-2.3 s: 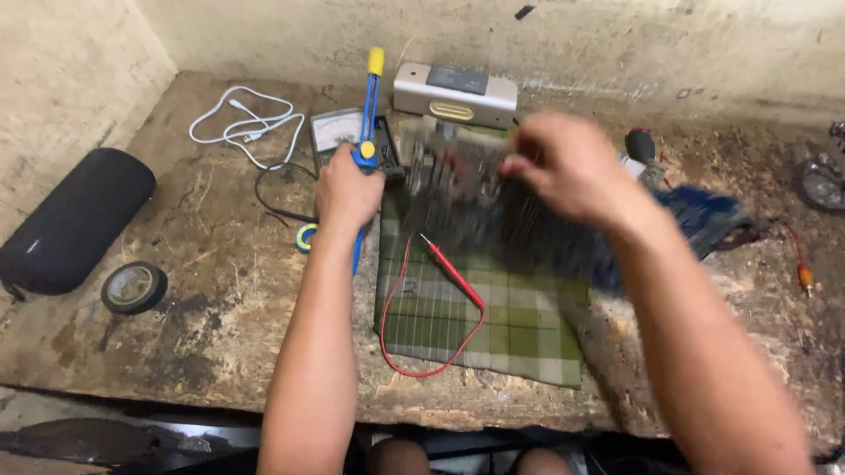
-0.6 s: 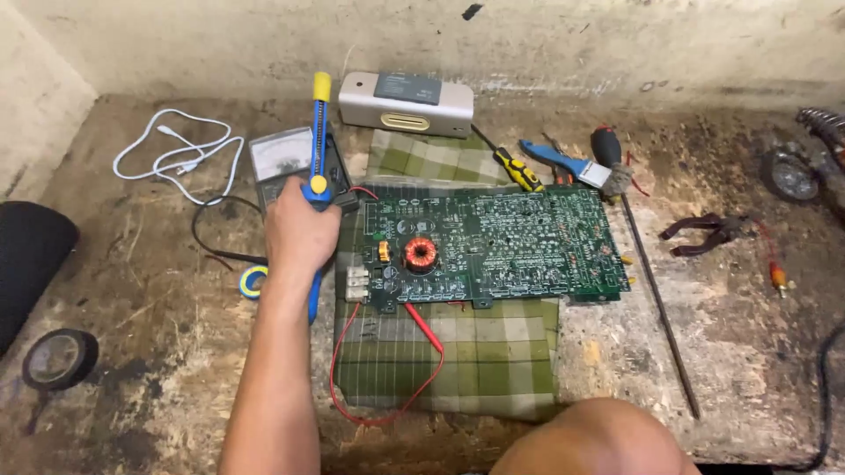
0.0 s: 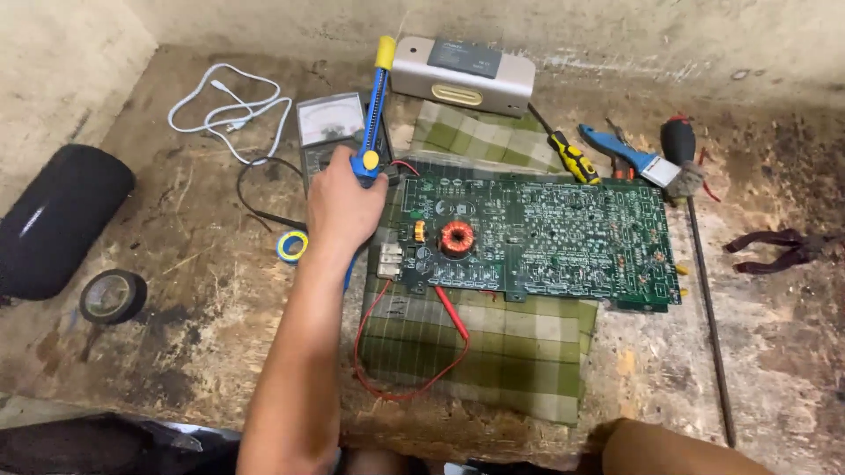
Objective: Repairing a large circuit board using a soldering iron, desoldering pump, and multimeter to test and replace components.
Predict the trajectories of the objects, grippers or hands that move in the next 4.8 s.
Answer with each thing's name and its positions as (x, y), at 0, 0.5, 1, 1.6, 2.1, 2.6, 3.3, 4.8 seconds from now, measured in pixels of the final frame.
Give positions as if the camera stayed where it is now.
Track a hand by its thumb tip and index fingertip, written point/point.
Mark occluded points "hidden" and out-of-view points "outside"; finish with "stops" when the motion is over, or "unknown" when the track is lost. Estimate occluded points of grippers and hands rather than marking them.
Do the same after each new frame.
blue and yellow desoldering pump: (364, 172) (389, 187) (339, 164) (188, 282) (199, 295) stops
red multimeter probe: (452, 313) (452, 313) (452, 313) (461, 287) (470, 262) (580, 221) (554, 215) (559, 201)
black multimeter probe: (281, 220) (281, 220) (281, 220) (281, 220) (322, 198) (377, 167) (472, 244) (484, 253)
left hand: (379, 178)/(358, 162) (401, 196)/(379, 179) (359, 165)/(326, 142) (219, 268)/(171, 261) (242, 216)/(236, 214) (399, 173)/(387, 137) (488, 246)/(486, 236) (499, 256)/(506, 245)
right hand: (373, 155)/(379, 166) (498, 169)/(490, 173) outside/(682, 420) (445, 343)/(457, 319) (472, 293)/(453, 278) (553, 196)/(554, 185) (528, 204)/(518, 216) (540, 199)/(540, 215)

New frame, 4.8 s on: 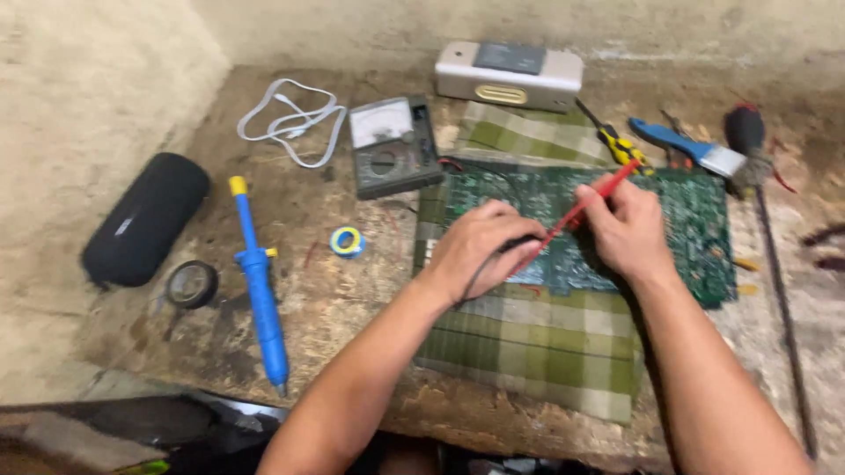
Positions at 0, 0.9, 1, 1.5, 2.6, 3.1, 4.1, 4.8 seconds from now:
red multimeter probe: (601, 191) (601, 196) (596, 195) (593, 196) (601, 190) (593, 190) (591, 202) (540, 228)
black multimeter probe: (520, 241) (520, 273) (521, 275) hidden (553, 172) (549, 177) (540, 183) hidden
left hand: (536, 244)/(543, 234) (550, 259)/(560, 251) (549, 260)/(561, 253) (549, 262)/(562, 252) (382, 162)/(371, 155) (390, 139)/(381, 143) (387, 141)/(371, 142) (534, 237)/(528, 233)
right hand: (580, 189)/(580, 206) (576, 189)/(572, 212) (571, 192)/(570, 215) (563, 194)/(565, 213) (588, 188)/(575, 184) (577, 191)/(567, 188) (583, 197)/(572, 190) (707, 188)/(737, 172)

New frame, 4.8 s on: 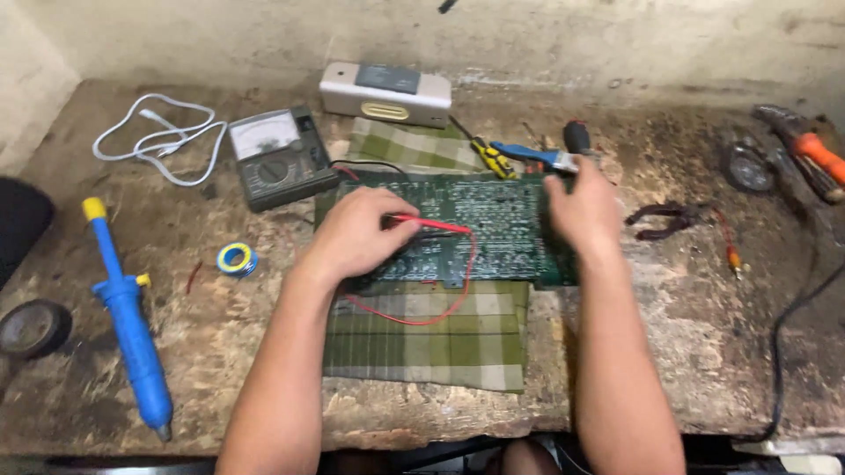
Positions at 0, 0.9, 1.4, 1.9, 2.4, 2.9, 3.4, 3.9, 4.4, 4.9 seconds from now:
large green and blue circuit board: (456, 231) (456, 231) (448, 249) (446, 222) (426, 218) stops
red multimeter probe: (430, 224) (394, 297) stops
orange and black utility knife: hidden (538, 180) (536, 172) (617, 130) (588, 141) (556, 152) (568, 160) (570, 165) (570, 159) (563, 165)
left hand: (420, 225)/(416, 224) (427, 219)/(392, 197) (435, 220)/(421, 186) (430, 206)/(405, 166) (416, 201)/(389, 164) (419, 200)/(393, 162) stops
right hand: (554, 179)/(572, 166) (554, 191)/(564, 198) (530, 190)/(547, 188) (587, 139)/(624, 129) (520, 159)/(508, 139) (486, 171)/(475, 172) (489, 166)/(476, 165) stops

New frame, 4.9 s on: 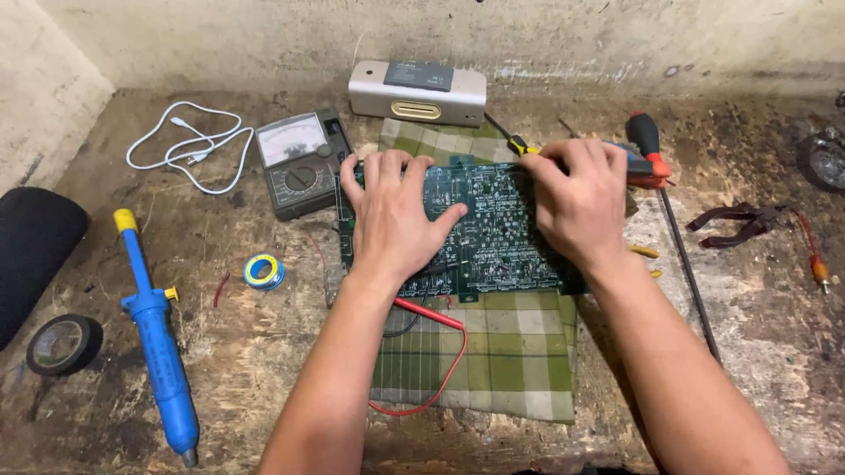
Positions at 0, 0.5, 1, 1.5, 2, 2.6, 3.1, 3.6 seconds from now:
orange and black utility knife: (631, 170) (586, 180) (642, 177) (653, 169) (646, 183) (666, 205) (685, 225) (685, 225)
left hand: (457, 209)/(430, 166) (455, 208)/(430, 166) (455, 208)/(429, 169) (457, 209)/(431, 167) (458, 210)/(431, 167) (451, 202)/(426, 169) (456, 202)/(446, 173) (381, 219)/(383, 210)
right hand: (537, 170)/(522, 168) (491, 197)/(487, 181) (538, 172)/(527, 153) (526, 170)/(514, 173) (535, 162)/(524, 163) (597, 158)/(614, 115) (576, 176)/(574, 155) (508, 209)/(511, 169)

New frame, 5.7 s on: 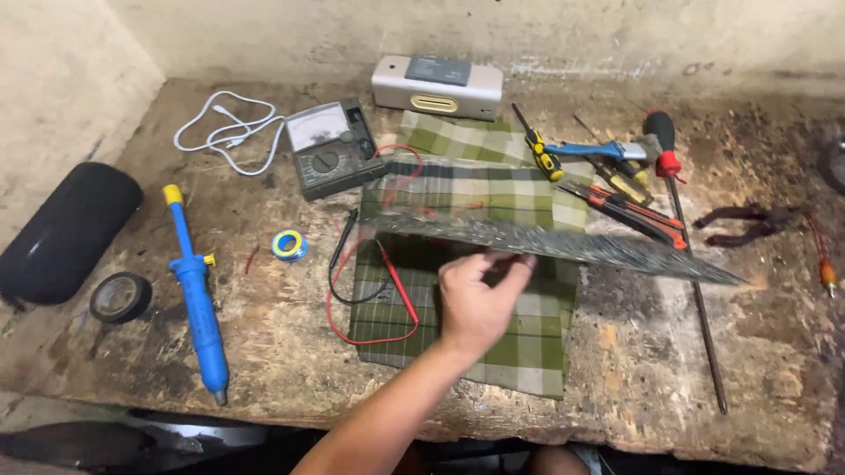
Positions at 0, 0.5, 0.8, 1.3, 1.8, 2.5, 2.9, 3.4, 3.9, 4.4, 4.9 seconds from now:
large green and blue circuit board: (548, 244) (543, 42) (529, 186) (515, 194) (508, 193) stops
orange soldering iron: hidden hidden hidden (675, 181) (650, 208) (653, 209) (652, 211) (655, 213) (654, 213) (652, 214) (646, 212)
left hand: (529, 262)/(529, 266) (477, 60)/(486, 61) (492, 186)/(488, 198) (490, 226)/(492, 232) (484, 228)/(487, 230) (484, 227)/(486, 230) (483, 227)/(485, 230) (483, 228)/(480, 233) (484, 226)/(483, 234) (481, 223)/(484, 217) (482, 222)/(484, 218)

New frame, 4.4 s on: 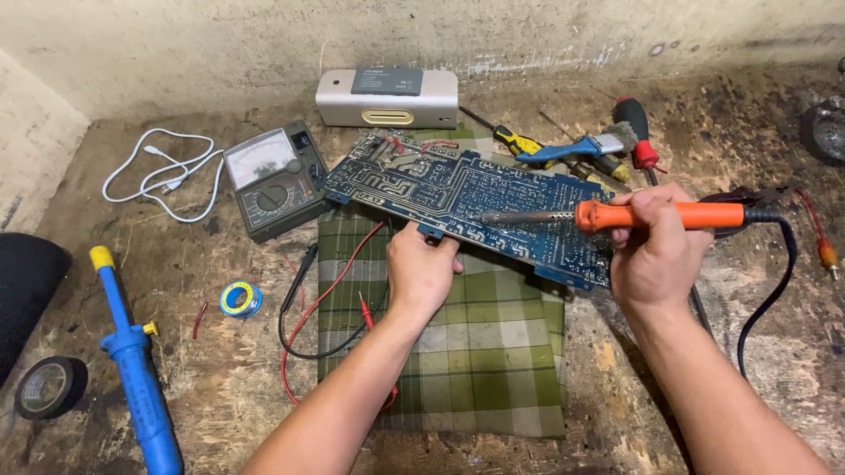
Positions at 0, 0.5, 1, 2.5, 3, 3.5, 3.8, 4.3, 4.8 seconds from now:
right hand: (643, 201)/(639, 211) (632, 200)/(626, 210) (632, 201)/(629, 209) (640, 203)/(635, 212) (634, 203)/(630, 211) (633, 203)/(629, 212) (632, 204)/(629, 212) (637, 205)/(633, 210) (640, 202)/(623, 202)

